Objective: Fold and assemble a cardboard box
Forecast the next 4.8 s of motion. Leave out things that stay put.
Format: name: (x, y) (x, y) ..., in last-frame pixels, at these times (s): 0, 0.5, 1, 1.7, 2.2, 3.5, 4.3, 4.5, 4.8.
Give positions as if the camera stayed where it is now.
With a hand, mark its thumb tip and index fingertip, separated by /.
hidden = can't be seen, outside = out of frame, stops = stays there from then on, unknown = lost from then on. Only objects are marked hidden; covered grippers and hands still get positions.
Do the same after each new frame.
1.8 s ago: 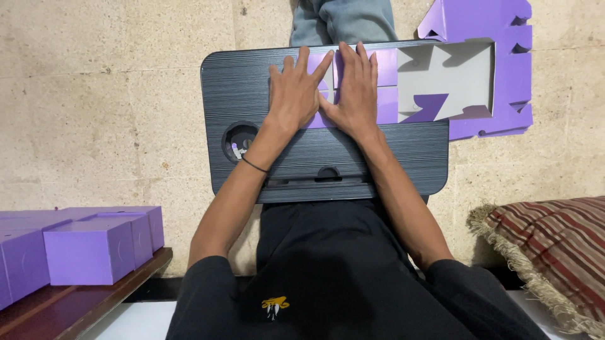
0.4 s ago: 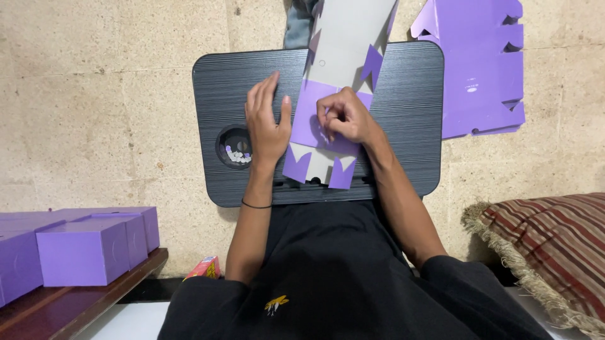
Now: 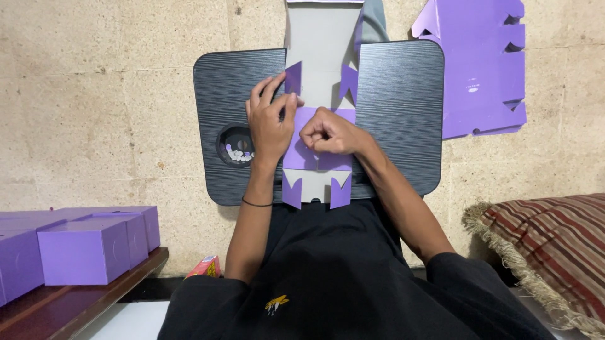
purple cardboard box: (320, 109) (318, 115) (318, 116) (319, 117) (318, 117) (241, 70) (281, 49) (281, 53) (276, 71)
left hand: (293, 97)/(301, 101) (296, 98)/(277, 84) (302, 100)/(302, 82) (298, 118)/(276, 75) (284, 98)/(279, 71) (219, 104)/(215, 93) (276, 94)/(275, 80) (279, 93)/(267, 73) (288, 98)/(280, 93)
right hand: (311, 148)/(320, 150) (308, 163)/(316, 164) (307, 168)/(310, 168) (308, 170)/(311, 171) (307, 169)/(311, 172) (389, 121)/(384, 104) (377, 97)/(374, 99) (376, 100)/(371, 102) (371, 101)/(368, 102)

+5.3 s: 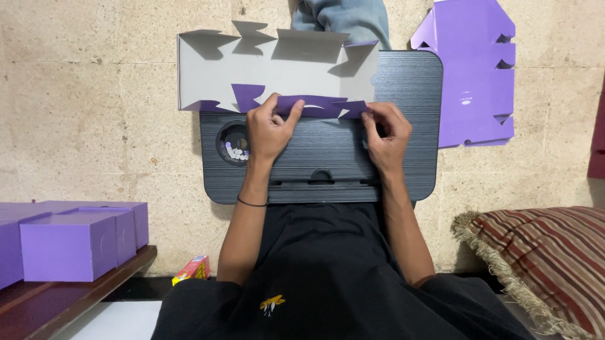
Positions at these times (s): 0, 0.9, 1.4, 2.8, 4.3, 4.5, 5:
purple cardboard box: (279, 74) (283, 75) (295, 73) (300, 67) (339, 73) (323, 73) (308, 78)
left hand: (300, 104)/(288, 115) (306, 115)/(310, 114) (302, 112)/(298, 96) (303, 109)/(293, 101) (297, 111)/(302, 108) (330, 137)/(320, 120) (322, 127)/(321, 128)
right hand: (365, 110)/(365, 105) (357, 118)/(358, 116) (365, 113)/(368, 115) (362, 120)/(362, 120) (389, 117)/(398, 95) (365, 130)/(369, 105) (337, 163)/(330, 141)

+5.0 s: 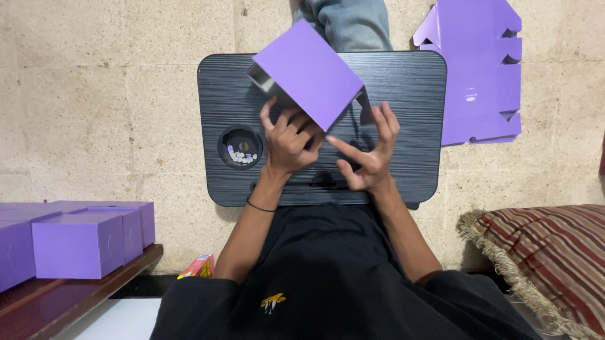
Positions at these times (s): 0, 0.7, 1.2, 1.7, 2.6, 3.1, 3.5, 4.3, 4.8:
purple cardboard box: (308, 77) (344, 67) (348, 71) (345, 72) (357, 74) (357, 76) (359, 78) (362, 78) (366, 76)
left hand: (323, 127)/(322, 128) (320, 125)/(327, 116) (327, 124)/(326, 124) (327, 127)/(325, 127) (322, 119)/(321, 121) (328, 125)/(325, 127) (306, 120)/(310, 120) (300, 143)/(300, 134) (324, 126)/(319, 123)
right hand: (338, 162)/(330, 140) (408, 105)/(437, 71) (378, 117)/(421, 79) (370, 119)/(375, 91) (357, 123)/(369, 123) (354, 125)/(348, 118) (358, 122)/(357, 119) (372, 118)/(370, 117) (365, 118)/(364, 117)

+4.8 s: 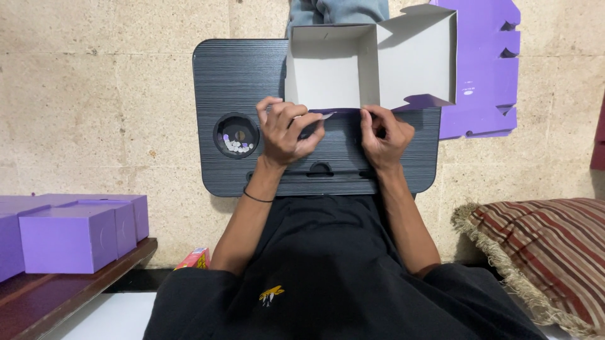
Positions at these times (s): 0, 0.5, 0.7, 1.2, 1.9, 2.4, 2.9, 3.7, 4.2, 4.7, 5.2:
purple cardboard box: (367, 66) (379, 67) (382, 64) (359, 67) (333, 85) (334, 78) (337, 47) (338, 60) (333, 62) (338, 71) (339, 71)
left hand: (323, 117)/(319, 114) (327, 113)/(335, 105) (336, 116)/(346, 104) (310, 122)/(303, 85) (289, 102)/(290, 92) (253, 25)/(267, 21) (301, 26)/outside (303, 58)/(288, 11) (305, 56)/(286, 11) (300, 74)/(290, 31) (301, 81)/(293, 38)
right hand: (365, 110)/(364, 108) (360, 112)/(358, 111) (362, 109)/(359, 106) (369, 111)/(377, 100) (397, 98)/(406, 87) (417, 41)/(400, 40) (384, 9)/outside (384, 40)/(386, 13) (378, 39)/(381, 21) (389, 45)/(391, 13) (388, 53)/(390, 22)

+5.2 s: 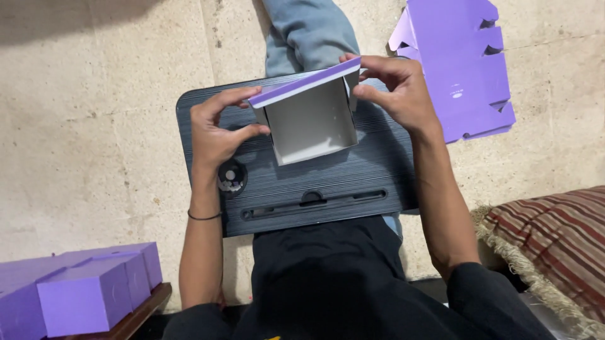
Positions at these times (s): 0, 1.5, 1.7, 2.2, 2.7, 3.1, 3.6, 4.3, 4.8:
purple cardboard box: (310, 111) (315, 114) (311, 117) (312, 120) (324, 119) (332, 148) (331, 156) (283, 128) (81, 248)
left hand: (272, 129)/(256, 92) (269, 143)/(268, 122) (271, 154)/(266, 127) (278, 151)/(269, 140) (281, 153)/(254, 107) (283, 164)/(283, 110) (311, 119)/(306, 113) (299, 179)/(280, 120) (104, 274)/(43, 251)
right hand: (351, 91)/(348, 61) (354, 126)/(359, 98) (361, 137)/(357, 105) (349, 140)/(352, 113) (348, 117)/(354, 86) (341, 174)/(343, 105) (334, 129)/(338, 122) (339, 161)/(349, 146) (341, 160)/(341, 154)

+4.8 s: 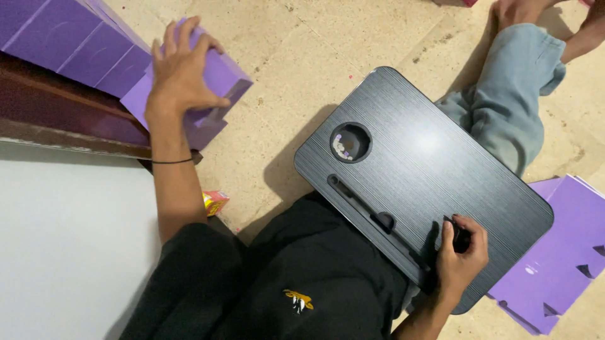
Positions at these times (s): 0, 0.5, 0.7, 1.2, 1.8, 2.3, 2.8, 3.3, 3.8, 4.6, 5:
purple cardboard box: (200, 76) (210, 119) stops
flat purple and white box blank: (550, 253) (550, 253) (550, 253) (550, 253) (550, 253) (557, 252) outside (500, 182) (438, 160) (429, 156) (432, 157)
left hand: (228, 111)/(220, 55) (255, 101)/(248, 65) (386, 130)/(400, 97) (494, 176)/(501, 152) (501, 165)/(502, 141) (499, 164)/(500, 142) (503, 163)/(515, 157) (420, 160)/(408, 151) (342, 118)/(339, 98) (423, 182)/(440, 151) (430, 182)/(443, 150)
right hand: (450, 224)/(456, 221) (467, 239)/(471, 236) (519, 290)/(525, 289) (500, 275)/(545, 285) (470, 243)/(508, 260) (492, 251)/(491, 252) outside (420, 224)/(416, 221) (448, 222)/(471, 207) (437, 168)/(469, 153) (508, 205)/(550, 202)

